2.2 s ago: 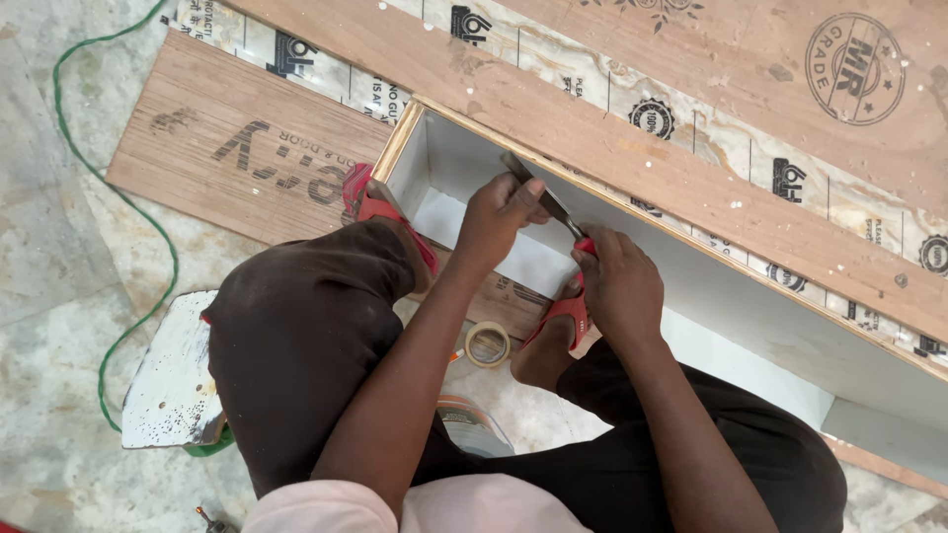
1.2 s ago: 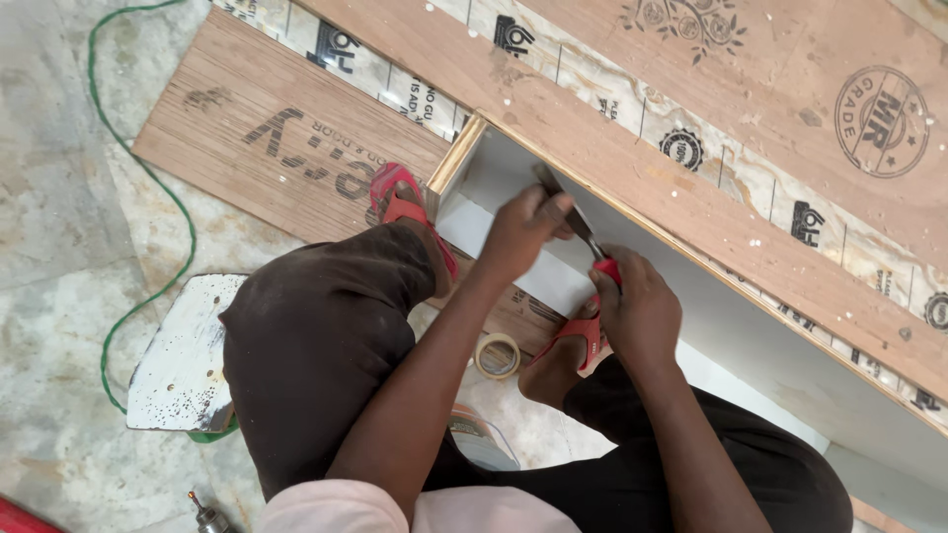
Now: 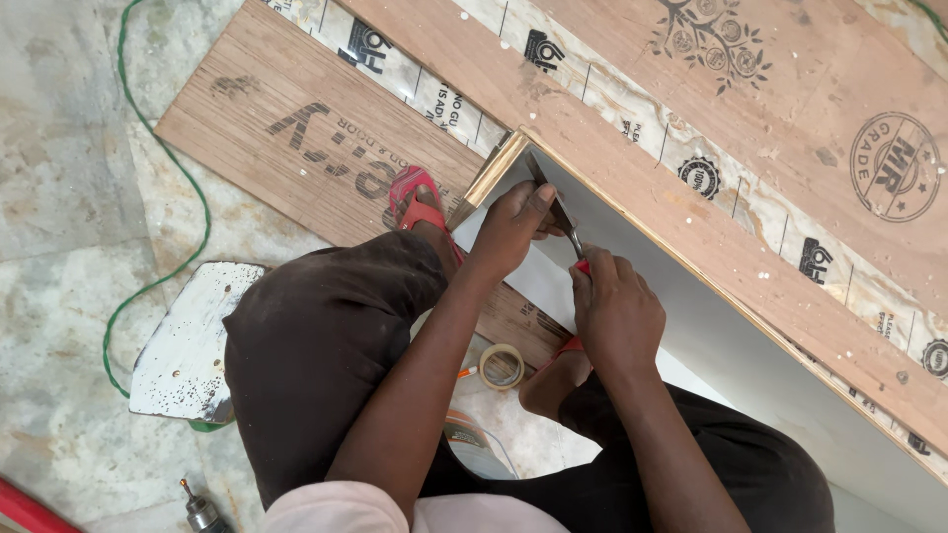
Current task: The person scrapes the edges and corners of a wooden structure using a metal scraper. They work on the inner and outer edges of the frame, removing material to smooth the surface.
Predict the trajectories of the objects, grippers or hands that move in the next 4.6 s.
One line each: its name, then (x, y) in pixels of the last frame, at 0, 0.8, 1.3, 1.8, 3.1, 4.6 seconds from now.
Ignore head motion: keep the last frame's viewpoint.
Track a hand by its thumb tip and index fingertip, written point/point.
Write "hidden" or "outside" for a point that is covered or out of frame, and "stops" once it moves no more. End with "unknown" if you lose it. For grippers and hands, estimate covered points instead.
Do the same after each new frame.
wide metal chisel with blue and red handle: (578, 252) (578, 251) (573, 250) (574, 250) (589, 233) (586, 233)
right hand: (574, 273)/(588, 253) (572, 274)/(586, 256) (569, 270)/(581, 251) (569, 272)/(584, 253) (591, 261)/(597, 235) (583, 255)/(593, 228)

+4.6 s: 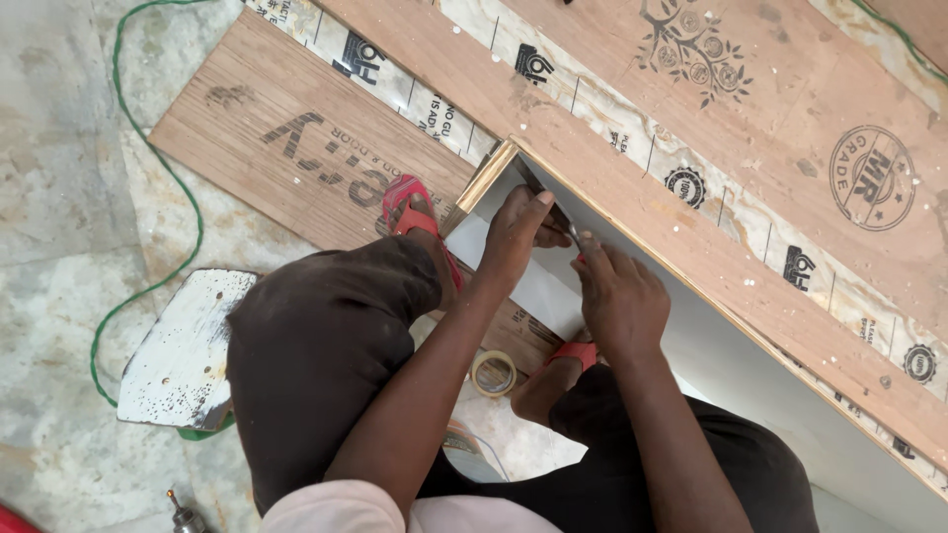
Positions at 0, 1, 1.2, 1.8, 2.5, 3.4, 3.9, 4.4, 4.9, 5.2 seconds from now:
wide metal chisel with blue and red handle: (578, 241) (582, 250) (578, 245) (583, 235) (579, 254) (482, 228) (477, 230) (470, 227) stops
left hand: (544, 194)/(553, 204) (547, 186)/(555, 207) (544, 180)/(558, 208) (548, 185)/(557, 206) (543, 207)/(541, 222) (483, 219)/(479, 222) (482, 216)/(474, 219) (479, 219)/(469, 222) stops
right hand: (576, 262)/(585, 236) (582, 271)/(593, 252) (577, 268)/(590, 244) (582, 257)/(590, 231) (581, 274)/(587, 254) (482, 238)/(482, 216) (479, 234)/(477, 209) (479, 232)/(478, 208) (473, 226)/(473, 210) (476, 219)/(469, 213)

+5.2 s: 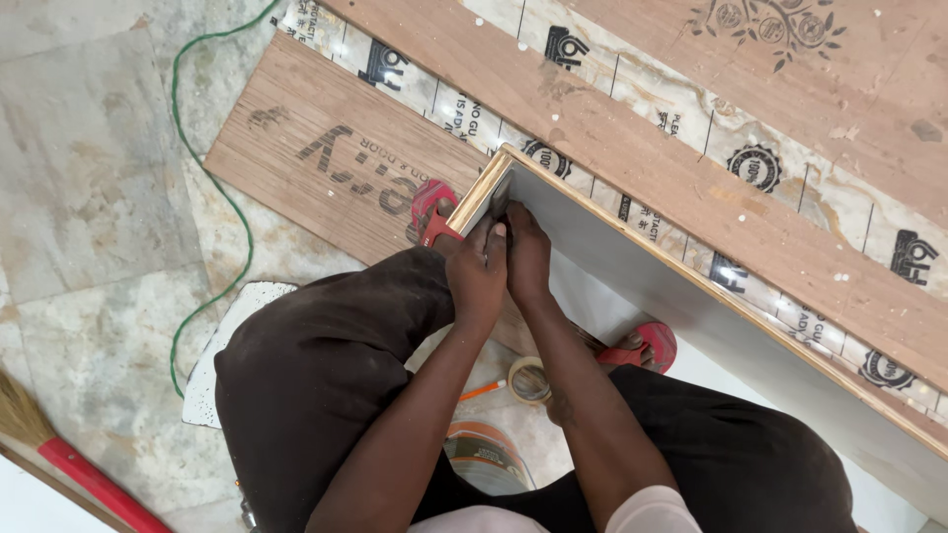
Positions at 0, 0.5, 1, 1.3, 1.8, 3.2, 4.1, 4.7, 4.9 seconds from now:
wide metal chisel with blue and red handle: (496, 230) (497, 229) (495, 229) (498, 226) (498, 229) (648, 209) (643, 276) (638, 271) (635, 273)
left hand: (500, 229)/(494, 220) (499, 231)/(493, 219) (498, 233)/(491, 221) (500, 232)/(492, 221) (504, 232)/(495, 215) (541, 193)/(515, 167) (523, 156)/(519, 140) (524, 141)/(520, 132) (515, 140)/(509, 130)
right hand: (507, 223)/(502, 216) (509, 219)/(504, 212) (503, 231)/(504, 216) (507, 229)/(507, 213) (507, 223)/(504, 213) (617, 226)/(643, 217) (627, 292)/(647, 276) (622, 284)/(644, 270) (621, 285)/(642, 271)

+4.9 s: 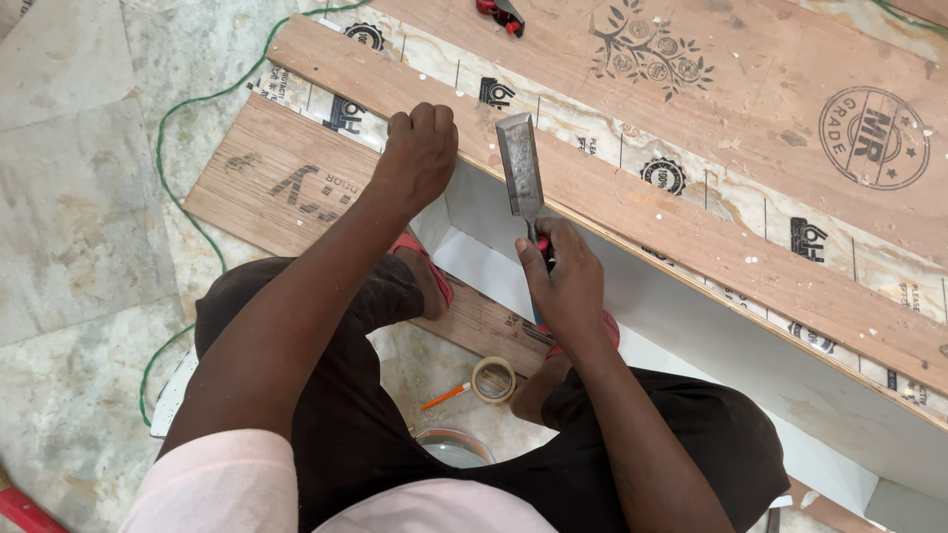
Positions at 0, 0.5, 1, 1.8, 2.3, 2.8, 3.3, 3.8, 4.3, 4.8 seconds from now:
wide metal chisel with blue and red handle: (532, 231) (525, 244) (532, 248) (522, 264) (469, 287) (429, 270) (424, 267) (426, 268) (444, 277) (475, 300)
left hand: (438, 148)/(432, 141) (411, 158)/(397, 163) (457, 158)/(458, 164) (459, 203)/(469, 212) (462, 272)/(470, 298) (424, 260)/(437, 276) (419, 255)/(426, 274) (420, 256)/(427, 275) (434, 267)/(447, 283) (420, 210)/(394, 195)
right hand: (521, 241)/(538, 230) (525, 255)/(527, 254) (531, 258)/(528, 259) (520, 270)/(518, 271) (477, 284)/(464, 298) (433, 261)/(425, 278) (428, 256)/(417, 278) (431, 258)/(422, 277) (454, 274)/(443, 290) (480, 299)/(474, 305)

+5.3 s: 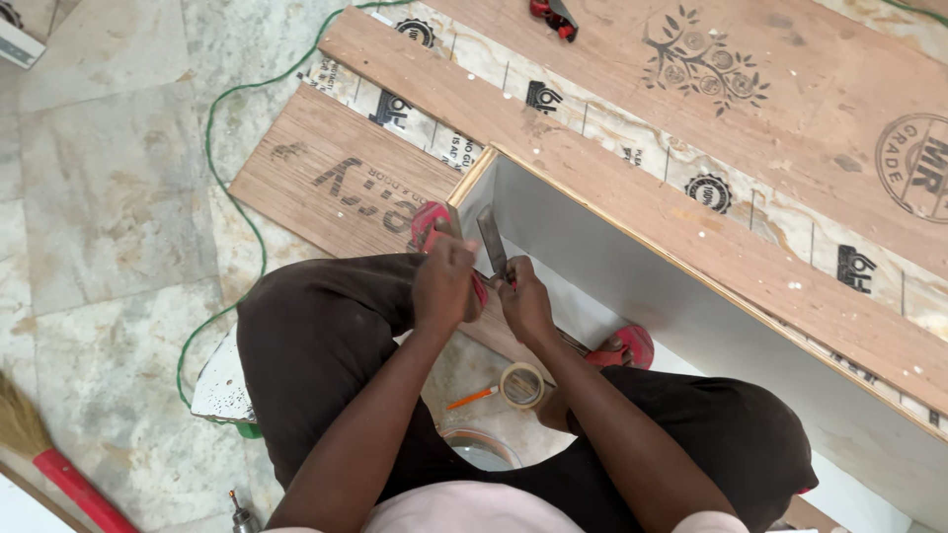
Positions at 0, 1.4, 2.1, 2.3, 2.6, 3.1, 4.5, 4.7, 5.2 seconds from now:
wide metal chisel with blue and red handle: (504, 278) (489, 258) (494, 254) (494, 255) (493, 253) (494, 254) (513, 280) (539, 280) (538, 271)
left hand: (472, 241)/(459, 246) (472, 243)/(463, 250) (472, 244)/(464, 249) (472, 245)/(463, 248) (471, 245)/(464, 248) (472, 247)/(464, 248) (481, 200)/(461, 189) (480, 175)/(469, 181) (459, 146)/(457, 164)
right hand: (497, 281)/(508, 271) (490, 260)/(502, 253) (495, 258)/(507, 250) (493, 255)/(506, 248) (492, 256)/(505, 249) (494, 258)/(507, 251) (502, 283)/(522, 279) (524, 275)/(543, 278) (538, 258)/(539, 255)

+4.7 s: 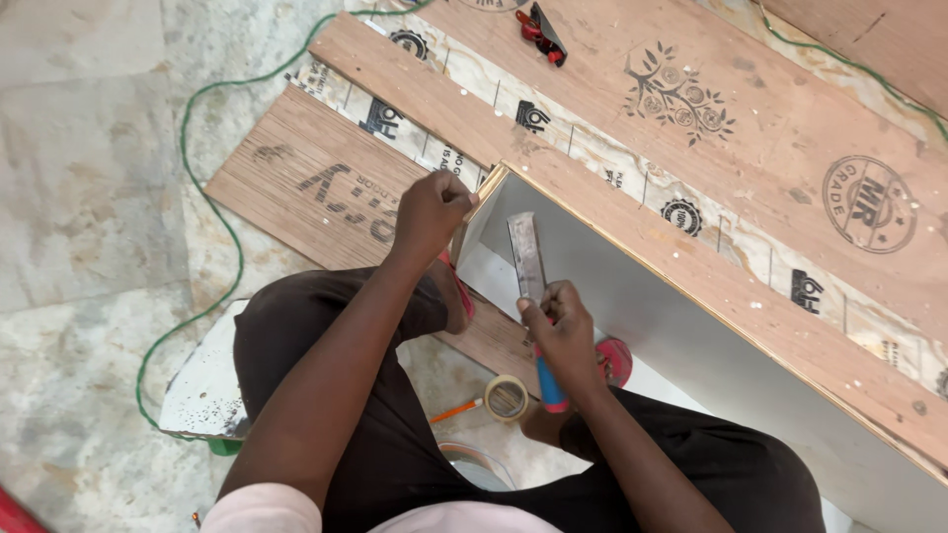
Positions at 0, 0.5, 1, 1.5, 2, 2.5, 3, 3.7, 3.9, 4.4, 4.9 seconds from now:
wide metal chisel with blue and red handle: (535, 308) (537, 300) (457, 302) (444, 308) (444, 302) (461, 278) (462, 275) (478, 268) (509, 266) (569, 279) (552, 281)
left hand: (479, 199)/(466, 204) (455, 167)/(450, 184) (451, 346)/(440, 296) (431, 345)/(441, 298) (429, 334)/(435, 290) (445, 314)/(453, 273) (455, 294)/(457, 246) (472, 301)/(472, 253) (514, 317)/(496, 259) (520, 220)/(479, 192) (519, 218)/(502, 181)
right hand: (521, 303)/(538, 306) (539, 288)/(538, 284) (471, 282)/(471, 287) (462, 281)/(456, 294) (463, 275)/(458, 288) (478, 256)/(475, 271) (484, 249)/(483, 266) (494, 243)/(491, 262) (516, 246)/(515, 254) (561, 264)/(567, 222) (538, 265)/(546, 221)

